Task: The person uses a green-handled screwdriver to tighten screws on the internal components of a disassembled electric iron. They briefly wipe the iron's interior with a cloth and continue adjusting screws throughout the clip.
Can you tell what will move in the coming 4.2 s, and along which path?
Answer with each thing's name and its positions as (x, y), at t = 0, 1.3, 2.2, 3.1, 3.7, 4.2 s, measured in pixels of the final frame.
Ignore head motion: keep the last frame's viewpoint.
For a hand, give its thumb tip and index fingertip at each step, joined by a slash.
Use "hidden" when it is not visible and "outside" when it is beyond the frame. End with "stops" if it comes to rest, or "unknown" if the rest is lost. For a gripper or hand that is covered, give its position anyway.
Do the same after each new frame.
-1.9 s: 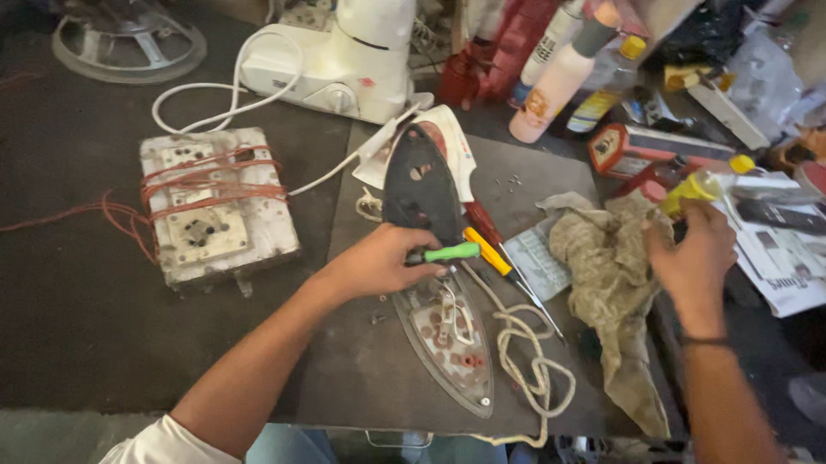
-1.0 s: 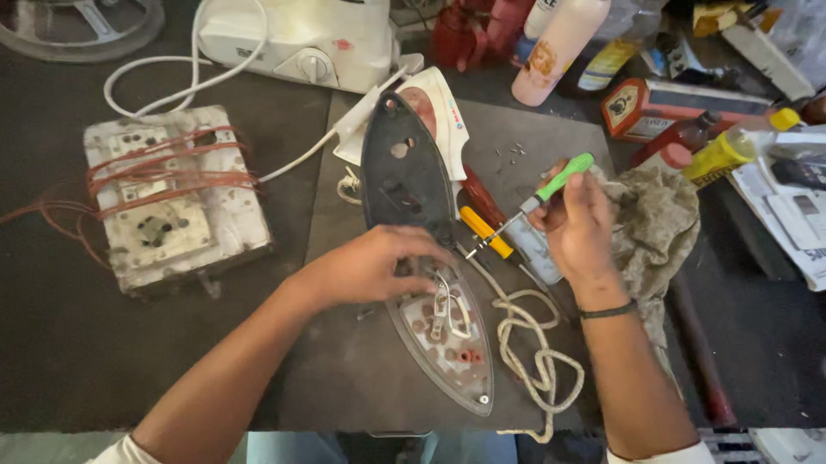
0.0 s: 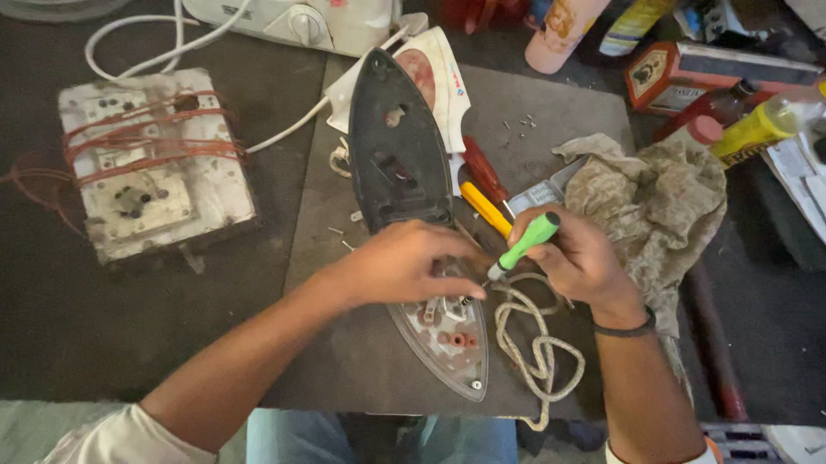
green-handled screwdriver: (514, 255) (498, 282) (491, 285) (501, 283) (493, 283) (495, 185)
left hand: (477, 301)/(481, 271) (480, 314)/(474, 297) (475, 314)/(465, 297) (474, 312)/(463, 294) (428, 261)/(448, 244) (421, 251)/(434, 242)
right hand: (532, 250)/(520, 234) (550, 235)/(556, 289) (525, 228)/(534, 290) (523, 229)/(537, 287) (538, 233)/(522, 249) (545, 130)/(539, 125)

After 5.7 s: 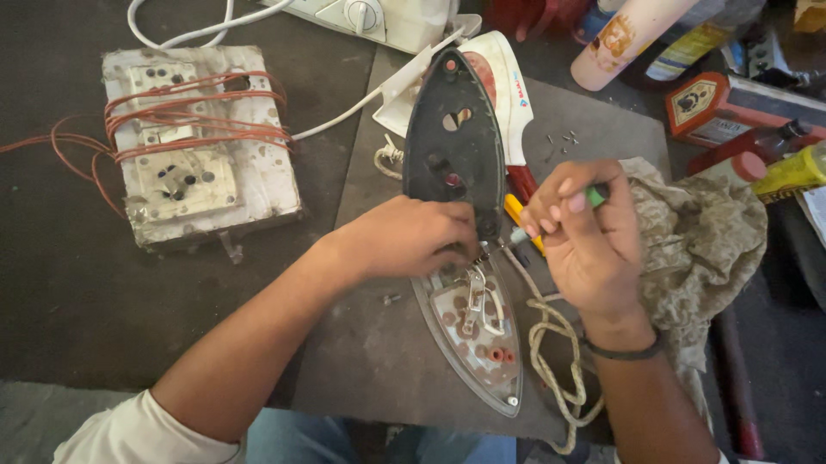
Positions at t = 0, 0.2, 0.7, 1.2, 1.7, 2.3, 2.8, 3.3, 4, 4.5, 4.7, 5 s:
green-handled screwdriver: (534, 227) (529, 232) (526, 236) (526, 233) (524, 233) (513, 249) (512, 246) (522, 241) (522, 240) (524, 248) stops
left hand: (460, 265)/(466, 258) (475, 268)/(479, 257) (478, 266)/(487, 258) (487, 259)/(501, 244) (487, 257)/(489, 248) (488, 264)/(490, 250) (489, 266)/(483, 251) (489, 265)/(491, 253) (493, 267)/(486, 252) (493, 272)/(490, 255) (478, 273)/(483, 254) (448, 264)/(452, 256)
right hand: (574, 198)/(572, 197) (553, 211)/(549, 212) (524, 225)/(556, 198) (536, 214)/(537, 198) (535, 216)/(534, 203) (583, 184)/(576, 249) (568, 188)/(571, 245) (534, 255)/(556, 219) (542, 246)/(542, 202) (544, 283)/(531, 235) (547, 265)/(544, 217) (550, 263)/(538, 233)

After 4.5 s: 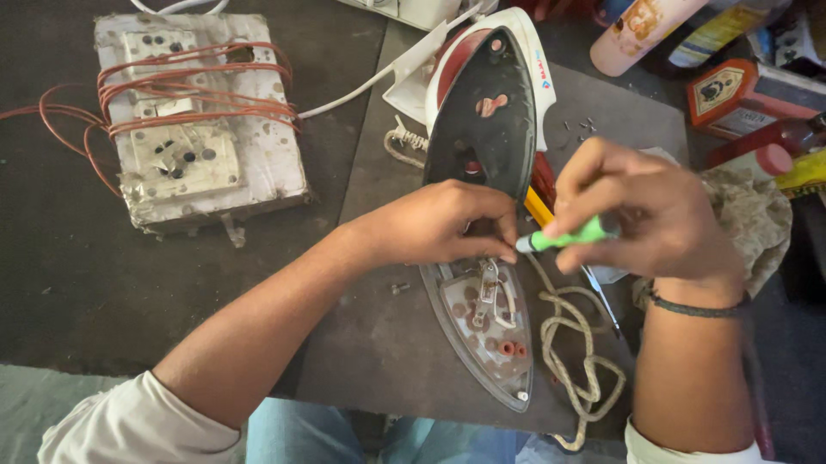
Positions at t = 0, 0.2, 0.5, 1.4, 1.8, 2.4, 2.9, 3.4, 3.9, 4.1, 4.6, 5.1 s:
green-handled screwdriver: (547, 240) (543, 241) (546, 241) (549, 216) stops
left hand: (511, 264)/(507, 245) (494, 264)/(500, 244) (460, 253)/(464, 245) (467, 251)/(468, 241) (470, 247)/(470, 234) (469, 250)/(472, 240) (470, 244)/(468, 236) (464, 261)/(467, 247) (453, 274)/(465, 256) (453, 271)/(461, 252) (469, 253)/(478, 237) (469, 249)/(475, 240)
right hand: (567, 278)/(555, 226) (572, 259)/(572, 208) (578, 257)/(565, 225) (603, 207)/(589, 183) (608, 201)/(593, 180) (606, 209)/(594, 186) (609, 199)/(592, 182) (611, 207)/(596, 202) (613, 213)/(592, 206) (608, 213)/(592, 206) (582, 220)/(584, 196) (558, 227)/(572, 185)

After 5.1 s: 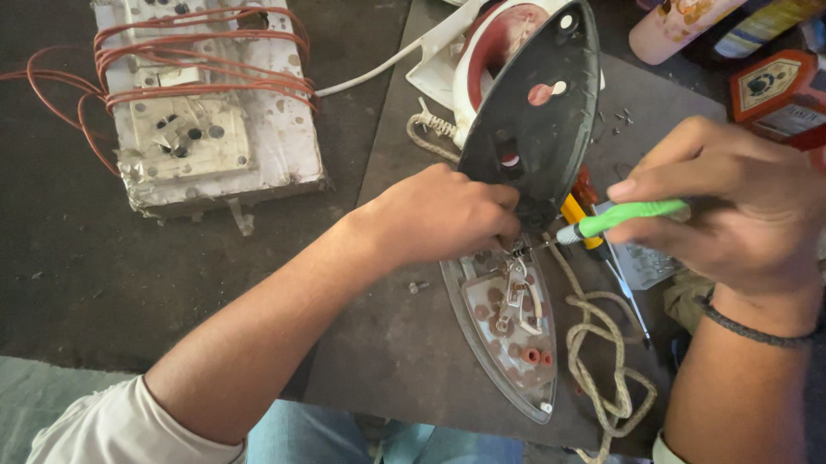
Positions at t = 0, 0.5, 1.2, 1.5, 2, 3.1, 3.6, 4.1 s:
green-handled screwdriver: (596, 226) (615, 217) (612, 209) (611, 209) (609, 217) (629, 209) (613, 218) (599, 221)
left hand: (496, 250)/(502, 241) (493, 232)/(498, 229) (494, 235)/(500, 229) (472, 258)/(487, 250) (468, 263)/(482, 255) (483, 252)/(503, 247) (513, 263)/(523, 238) (527, 258)/(521, 244)
right hand: (606, 235)/(629, 189) (659, 209)/(647, 177) (649, 198)/(645, 161) (648, 198)/(641, 165) (645, 209)/(635, 174) (672, 196)/(662, 153) (626, 219)/(655, 182) (644, 225)/(639, 185)

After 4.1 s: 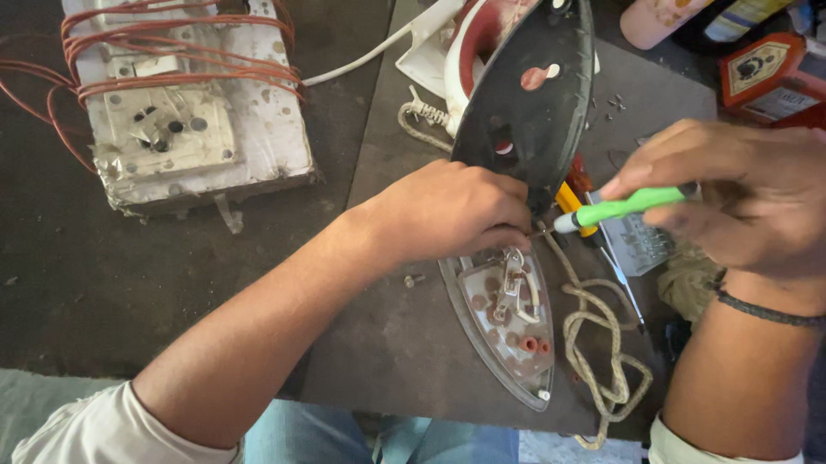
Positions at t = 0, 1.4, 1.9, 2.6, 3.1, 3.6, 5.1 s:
green-handled screwdriver: (596, 213) (599, 229) (590, 227) (672, 206) (662, 287) (647, 286) (629, 324)
left hand: (523, 250)/(517, 237) (520, 248)/(528, 242) (516, 244)/(526, 239) (526, 267)/(516, 236) (501, 312)/(529, 277) (500, 311)/(523, 281) (502, 310)/(523, 281)
right hand: (642, 216)/(637, 175) (638, 247)/(643, 191) (606, 248)/(609, 201) (743, 199)/(728, 152) (708, 286)/(719, 254) (689, 282)/(697, 251) (639, 334)/(656, 302)

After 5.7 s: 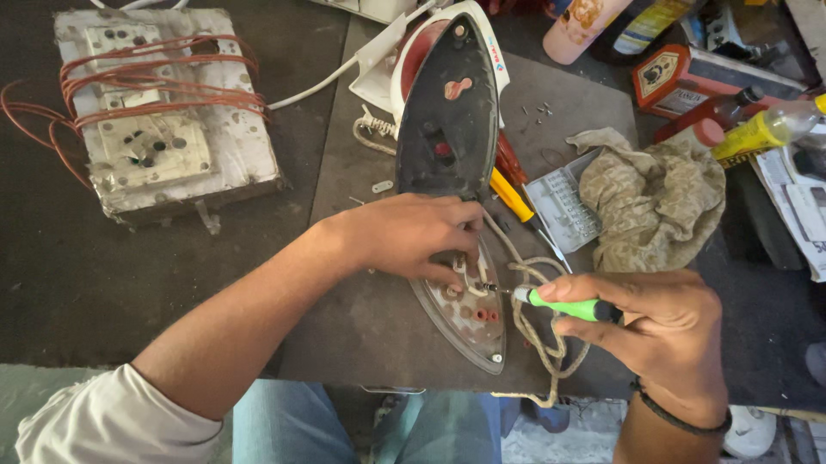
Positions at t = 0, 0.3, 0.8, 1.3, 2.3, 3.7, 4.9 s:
green-handled screwdriver: (550, 302) (551, 301) (551, 305) (541, 255) (546, 252) (529, 261) (540, 258)
left hand: (454, 290)/(466, 261) (452, 289)/(468, 262) (454, 290)/(470, 262) (493, 288)/(503, 269) (494, 283)/(498, 272) stops
right hand: (557, 321)/(560, 279) (557, 325)/(560, 283) (554, 323)/(559, 284) (526, 268)/(530, 240) (521, 262)/(526, 247) (653, 228)/(570, 254) (627, 194)/(599, 250)

